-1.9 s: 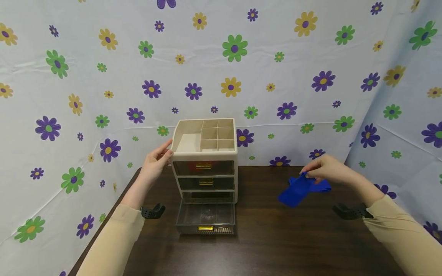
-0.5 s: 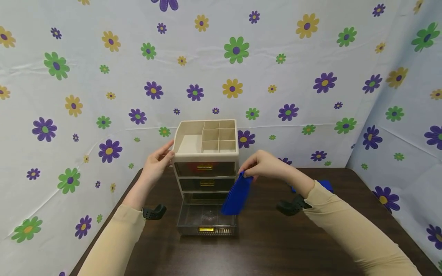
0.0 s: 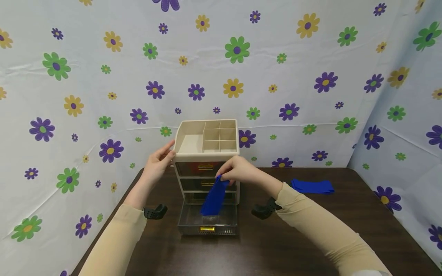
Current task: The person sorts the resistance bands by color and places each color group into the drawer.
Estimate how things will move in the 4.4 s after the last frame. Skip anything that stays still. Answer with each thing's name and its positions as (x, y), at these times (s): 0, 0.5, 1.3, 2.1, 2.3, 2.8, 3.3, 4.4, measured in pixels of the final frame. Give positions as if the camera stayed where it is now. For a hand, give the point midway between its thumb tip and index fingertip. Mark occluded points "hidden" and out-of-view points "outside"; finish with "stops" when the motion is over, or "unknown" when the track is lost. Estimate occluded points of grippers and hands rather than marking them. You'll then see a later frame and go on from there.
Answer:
blue resistance band: (215, 198) (200, 207) (203, 212) (209, 215) (209, 215) (210, 216) (213, 213) (213, 213)
right hand: (218, 180) (202, 190) (212, 204) (218, 205) (218, 205) (222, 202) (242, 197) (332, 176)

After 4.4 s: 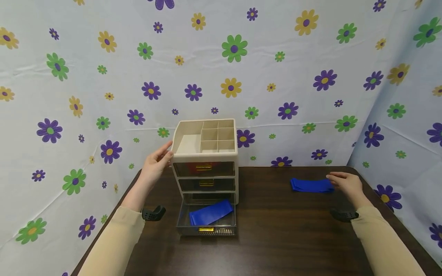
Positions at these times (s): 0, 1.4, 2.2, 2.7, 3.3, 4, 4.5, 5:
blue resistance band: (311, 186) (309, 186) (308, 184) (303, 176) (285, 176) (260, 186) (235, 194) (207, 204)
right hand: (331, 175) (331, 188) (324, 183) (312, 173) (294, 169) (265, 179) (239, 188) (208, 197)

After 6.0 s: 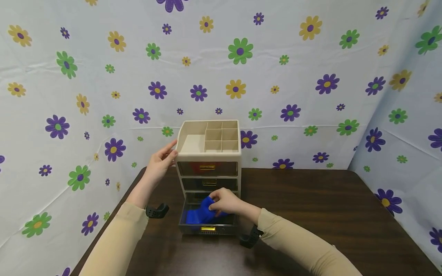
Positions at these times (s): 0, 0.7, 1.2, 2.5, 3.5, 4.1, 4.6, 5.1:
blue resistance band: (205, 209) (211, 212) (215, 212) (216, 207) (216, 207) (216, 207) (216, 207) hidden
translucent drawer with gold handle: (209, 219) (209, 219) (209, 219) (209, 219) (209, 219) (209, 215) (210, 207) (211, 200)
right hand: (206, 209) (215, 210) (222, 207) (211, 243) (211, 234) (212, 228) (213, 216) (213, 204)

